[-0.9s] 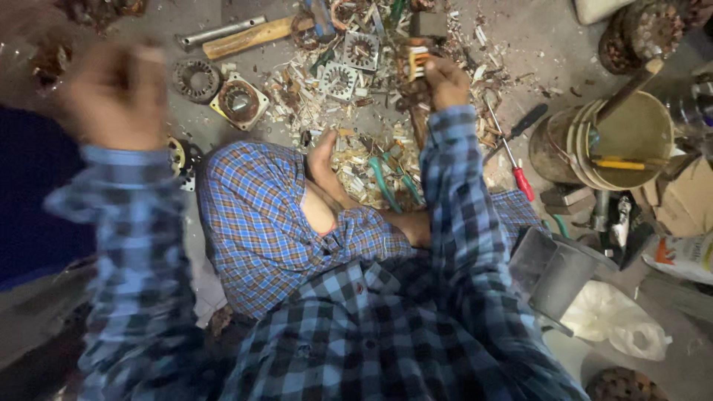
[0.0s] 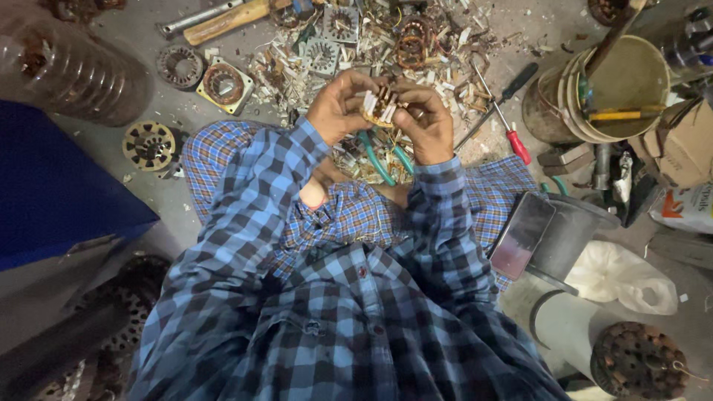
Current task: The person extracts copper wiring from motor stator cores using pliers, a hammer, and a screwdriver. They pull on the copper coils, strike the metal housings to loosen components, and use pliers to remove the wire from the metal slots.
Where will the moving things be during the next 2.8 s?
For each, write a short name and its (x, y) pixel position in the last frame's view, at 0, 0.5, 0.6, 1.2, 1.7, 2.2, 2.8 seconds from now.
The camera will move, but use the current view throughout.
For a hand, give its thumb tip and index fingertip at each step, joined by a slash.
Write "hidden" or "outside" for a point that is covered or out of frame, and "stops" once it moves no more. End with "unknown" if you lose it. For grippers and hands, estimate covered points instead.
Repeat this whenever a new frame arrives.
small stator piece with copper coils and white insulation: (380, 106) (375, 82) (370, 84) (356, 83) (367, 106) (374, 109) (366, 105)
teal-handled pliers: (380, 151) (380, 151) (380, 151) (413, 130) (436, 137) (420, 138) (412, 162)
left hand: (376, 124)/(376, 87) (373, 108)/(367, 51) (372, 110)/(365, 55) (377, 108)/(362, 61) (379, 120)/(369, 73) (373, 121)/(376, 81) (384, 135)/(381, 90)
right hand: (395, 115)/(403, 100) (381, 163)/(395, 130) (378, 171)/(393, 151) (412, 170)/(408, 155) (425, 174)/(417, 145) (415, 167)/(420, 143) (405, 181)/(401, 179)

